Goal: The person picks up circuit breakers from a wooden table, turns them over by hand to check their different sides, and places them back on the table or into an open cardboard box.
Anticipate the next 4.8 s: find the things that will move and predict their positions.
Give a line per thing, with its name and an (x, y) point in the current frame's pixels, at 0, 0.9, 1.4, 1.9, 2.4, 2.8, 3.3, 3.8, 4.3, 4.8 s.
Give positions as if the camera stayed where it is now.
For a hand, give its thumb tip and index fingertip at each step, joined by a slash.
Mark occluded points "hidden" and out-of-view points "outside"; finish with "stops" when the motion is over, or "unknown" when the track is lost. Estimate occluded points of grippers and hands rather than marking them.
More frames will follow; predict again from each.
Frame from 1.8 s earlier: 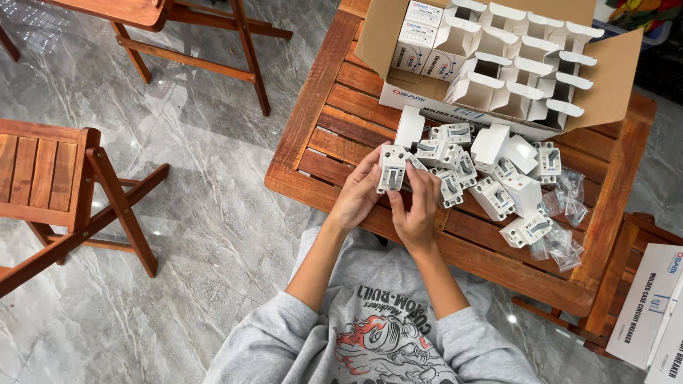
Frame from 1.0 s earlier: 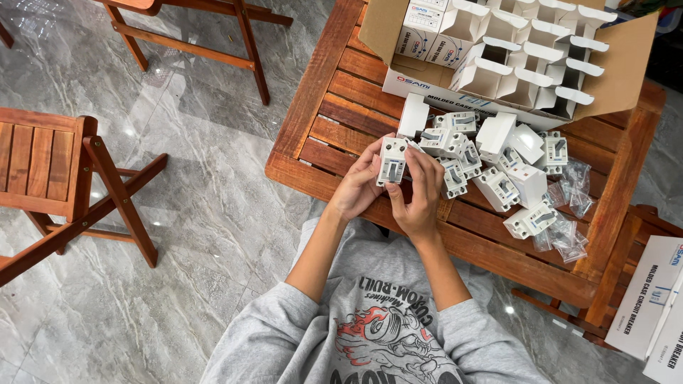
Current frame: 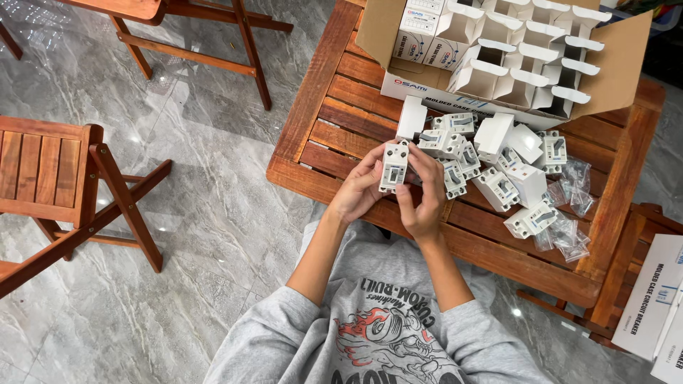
white circuit breaker: (394, 166) (395, 166) (394, 166) (384, 168) (383, 167) (377, 165) (379, 168) (376, 168) (383, 161) (382, 155)
left hand: (382, 161)/(395, 142) (381, 160)/(393, 142) (381, 161)/(392, 143) (376, 155)/(392, 141) (372, 153)/(389, 140) (364, 149)/(384, 137) (365, 154)/(380, 141) (362, 150)/(382, 138) (362, 150)/(377, 133) (363, 152)/(377, 136)
right hand: (402, 183)/(409, 157) (395, 185)/(406, 154) (394, 185)/(400, 158) (385, 185)/(389, 161) (383, 184)/(387, 163) (385, 185)/(390, 174) (375, 189)/(392, 170) (385, 186)/(390, 169) (376, 185)/(398, 163) (378, 181)/(398, 159)

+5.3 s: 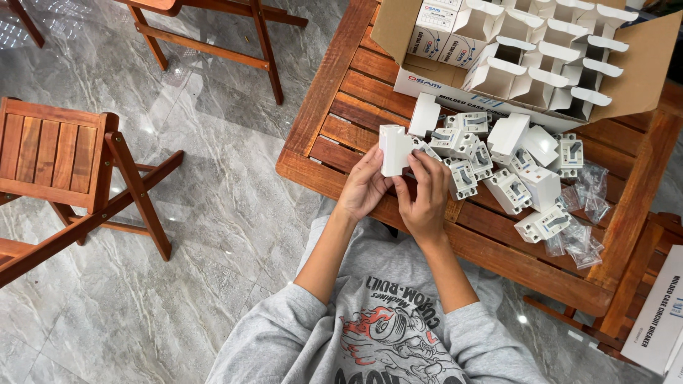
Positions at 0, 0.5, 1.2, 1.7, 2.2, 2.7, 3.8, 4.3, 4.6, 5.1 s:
white circuit breaker: (394, 150) (392, 156) (398, 154) (394, 153) (399, 153) (397, 154) (403, 162) (403, 165) (398, 155) (394, 160)
left hand: (379, 154)/(388, 137) (376, 155)/(389, 142) (383, 160)/(388, 139) (372, 150)/(385, 132) (379, 163)/(385, 140) (379, 161)/(386, 142) (394, 181)/(388, 142) (396, 184)/(390, 145) (388, 170)/(388, 138) (379, 157)/(390, 135)

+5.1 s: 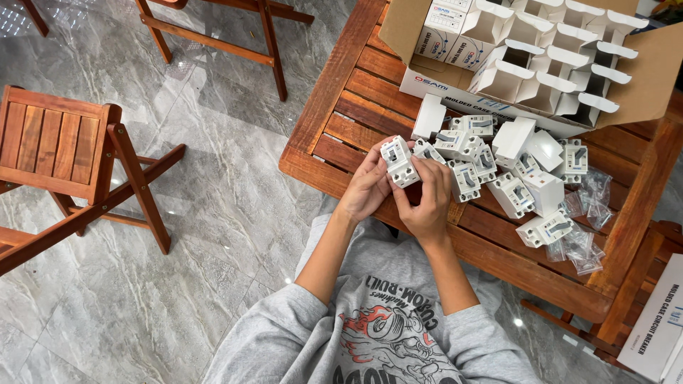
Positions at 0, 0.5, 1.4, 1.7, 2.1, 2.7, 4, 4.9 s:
white circuit breaker: (399, 161) (403, 169) (406, 166) (436, 179) (439, 180) (441, 179) (375, 153) (378, 158)
small white product box: (475, 41) (475, 41) (475, 41) (475, 41) (475, 41) (489, 23) (372, 162) (381, 166)
left hand: (384, 158)/(395, 136) (383, 157)/(398, 143) (400, 172)/(389, 130) (441, 193)/(448, 147) (491, 54)/(482, 43) (489, 21)/(484, 8) (395, 178)/(362, 138) (401, 185)/(367, 142)
right hand: (394, 181)/(415, 157) (395, 182)/(419, 168) (405, 186)/(430, 166) (410, 187)/(441, 160) (413, 183)/(449, 170) (410, 181)/(448, 167) (366, 167)/(393, 144) (368, 172)/(392, 151)

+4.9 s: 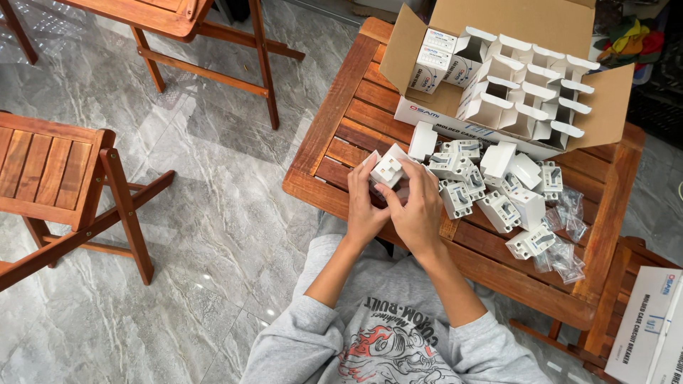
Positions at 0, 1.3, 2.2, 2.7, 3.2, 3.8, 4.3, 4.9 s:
white circuit breaker: (387, 170) (395, 191) (401, 197) stops
small white product box: (386, 179) (400, 190) (405, 197) (410, 197) stops
small clear plastic bag of screws: hidden (590, 201) (601, 214) (574, 197) (535, 207) (474, 243) (480, 240) (441, 241)
left hand: (404, 197)/(373, 157) (409, 210)/(388, 169) (414, 219)/(400, 190) (418, 217)/(404, 187) (418, 230)/(389, 162) (460, 235)/(466, 229) (446, 240)/(459, 229) (433, 250)/(433, 251)
right hand: (376, 184)/(399, 164) (474, 223)/(483, 212) (598, 210)/(597, 205) (563, 206)/(576, 181) (518, 222)/(524, 201) (470, 258)/(469, 225) (471, 240)/(473, 225) (438, 244)/(435, 233)

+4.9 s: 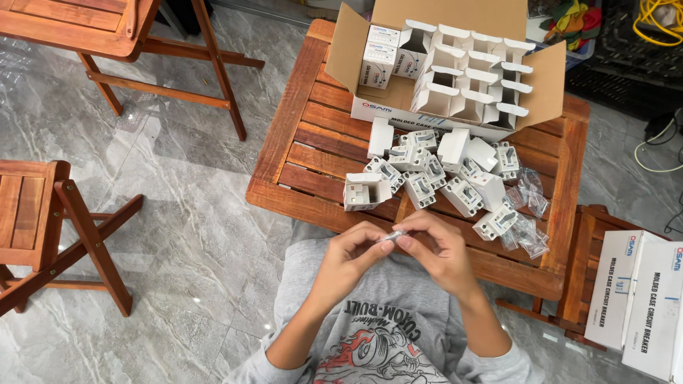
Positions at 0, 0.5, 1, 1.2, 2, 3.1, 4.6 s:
small white product box: (364, 193) (361, 191) (364, 190) (364, 194) (360, 196) (374, 70) (373, 83)
small clear plastic bag of screws: (392, 237) (370, 193) (369, 190) hidden hidden hidden hidden
left hand: (392, 246)/(393, 246) (354, 208)/(337, 185) (357, 205)/(357, 190) (360, 206)/(358, 196) (356, 213)/(357, 203) (367, 129)/(359, 94) (399, 200)/(380, 164)
right hand: (397, 239)/(393, 229) (374, 187)/(379, 189) (395, 197)/(390, 188) (371, 206)/(371, 199) (365, 208)/(364, 199) (372, 89)/(380, 73) (421, 205)/(421, 206)

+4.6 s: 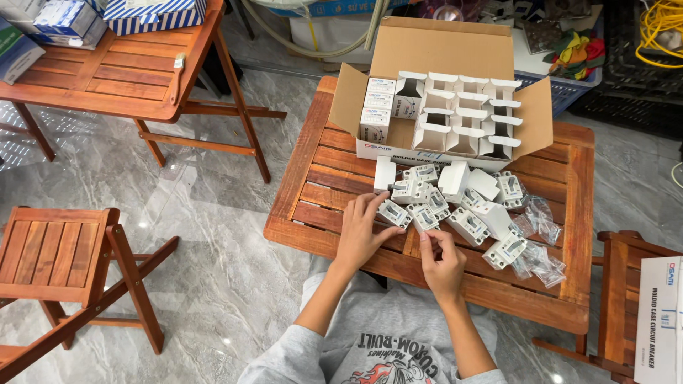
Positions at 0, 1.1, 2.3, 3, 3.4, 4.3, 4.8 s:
white circuit breaker: (394, 214) (359, 198) (360, 202) (360, 202) (365, 203) stops
left hand: (402, 227)/(381, 195) (358, 212)/(354, 184) (357, 198)/(364, 180) (355, 199)/(362, 182) (362, 203)/(365, 183) (365, 205)/(361, 184) (367, 207)/(358, 184)
right hand: (424, 232)/(425, 233) (371, 205)/(372, 184) (364, 211)/(368, 192) (365, 211)/(369, 189) (371, 208)/(374, 194) (376, 205)/(371, 191) (376, 206)/(371, 193)

